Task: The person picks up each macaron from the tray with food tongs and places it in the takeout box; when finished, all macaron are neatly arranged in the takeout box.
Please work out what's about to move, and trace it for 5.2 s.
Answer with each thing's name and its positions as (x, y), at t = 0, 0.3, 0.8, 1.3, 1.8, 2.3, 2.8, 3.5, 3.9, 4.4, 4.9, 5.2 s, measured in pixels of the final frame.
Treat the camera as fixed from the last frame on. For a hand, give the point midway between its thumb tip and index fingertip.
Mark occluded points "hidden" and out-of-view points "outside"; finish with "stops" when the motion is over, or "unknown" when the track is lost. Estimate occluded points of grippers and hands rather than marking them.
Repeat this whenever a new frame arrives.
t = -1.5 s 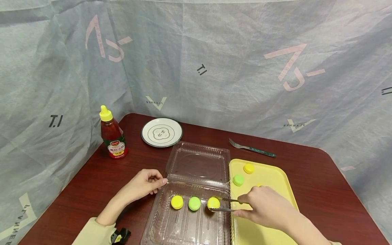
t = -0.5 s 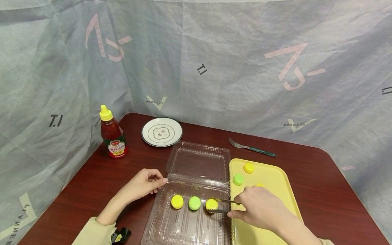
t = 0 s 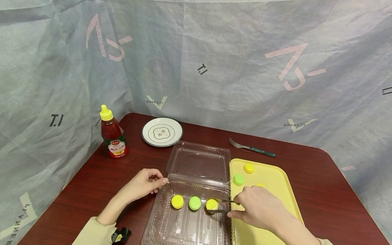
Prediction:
metal food tongs: (229, 207) (229, 207) (229, 207) (229, 206) (233, 200) (243, 191) (254, 187) (270, 186) (276, 188) (278, 192) stops
right hand: (240, 215) (239, 215) (238, 215) (235, 213) (239, 205) (250, 197) (260, 192) (276, 192) (281, 195) (283, 199) (283, 202) (283, 203)

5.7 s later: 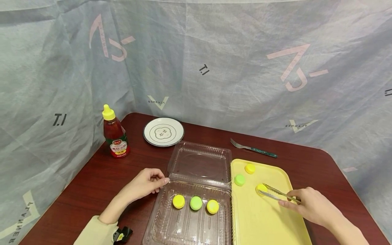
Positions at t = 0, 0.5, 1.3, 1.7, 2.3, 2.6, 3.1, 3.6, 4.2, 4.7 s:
metal food tongs: (279, 195) (280, 194) (276, 190) (269, 190) (252, 190) (243, 191) (228, 196) (217, 203) (204, 214) (198, 217)
yellow macaron: (262, 189) (262, 188) (258, 183) (250, 183) (232, 184) (222, 187) (209, 194) (197, 202) (184, 214) (179, 219)
right hand: (283, 203) (284, 203) (283, 199) (279, 201) (258, 196) (251, 200) (237, 204) (224, 212) (217, 221) (210, 226)

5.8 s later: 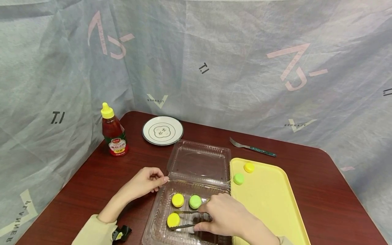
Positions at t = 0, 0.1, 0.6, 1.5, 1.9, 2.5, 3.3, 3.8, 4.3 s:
metal food tongs: (194, 218) (193, 219) (194, 218) (209, 199) (218, 192) (232, 181) (251, 173) (256, 175) (257, 180)
right hand: (202, 227) (202, 227) (202, 225) (217, 208) (226, 199) (236, 187) (254, 180) (260, 182) (260, 185)

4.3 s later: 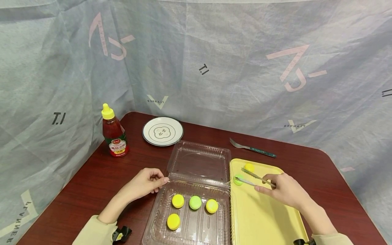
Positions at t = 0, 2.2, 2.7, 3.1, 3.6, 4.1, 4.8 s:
metal food tongs: (257, 180) (262, 179) (262, 178) (254, 180) (241, 186) (229, 194) (218, 206)
green macaron: (239, 180) (246, 174) (244, 173) (236, 174) (223, 182) (210, 190) (199, 206)
right hand: (260, 186) (266, 189) (268, 188) (260, 187) (250, 195) (240, 203) (224, 212)

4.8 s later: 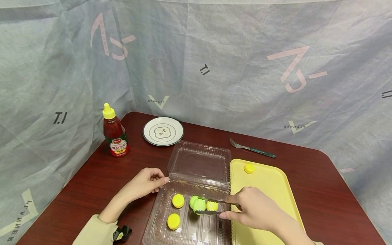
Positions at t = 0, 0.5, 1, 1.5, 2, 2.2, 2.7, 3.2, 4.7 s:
metal food tongs: (219, 206) (214, 215) (211, 221) (211, 221) (212, 221) (212, 221) (212, 221) (216, 213) (255, 170)
green macaron: (200, 206) (195, 216) (192, 222) stops
right hand: (224, 212) (223, 222) (221, 228) (220, 229) (220, 229) (220, 230) (219, 229) (222, 217) (260, 174)

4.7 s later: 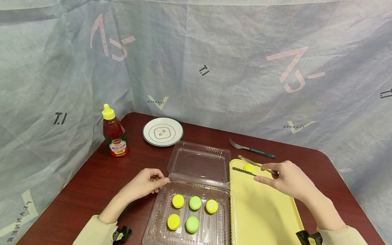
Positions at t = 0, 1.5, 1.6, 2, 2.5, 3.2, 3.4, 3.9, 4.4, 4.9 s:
metal food tongs: (255, 170) (264, 173) (264, 173) (264, 174) (264, 174) (266, 175) (267, 174) (264, 174) (256, 179) (242, 198)
yellow macaron: (249, 168) (249, 168) (249, 168) (249, 168) (249, 169) (250, 169) (251, 168) (248, 168) (237, 174) (221, 195)
right hand: (259, 174) (268, 177) (267, 177) (266, 179) (266, 181) (268, 179) (269, 179) (268, 180) (262, 188) (253, 207)

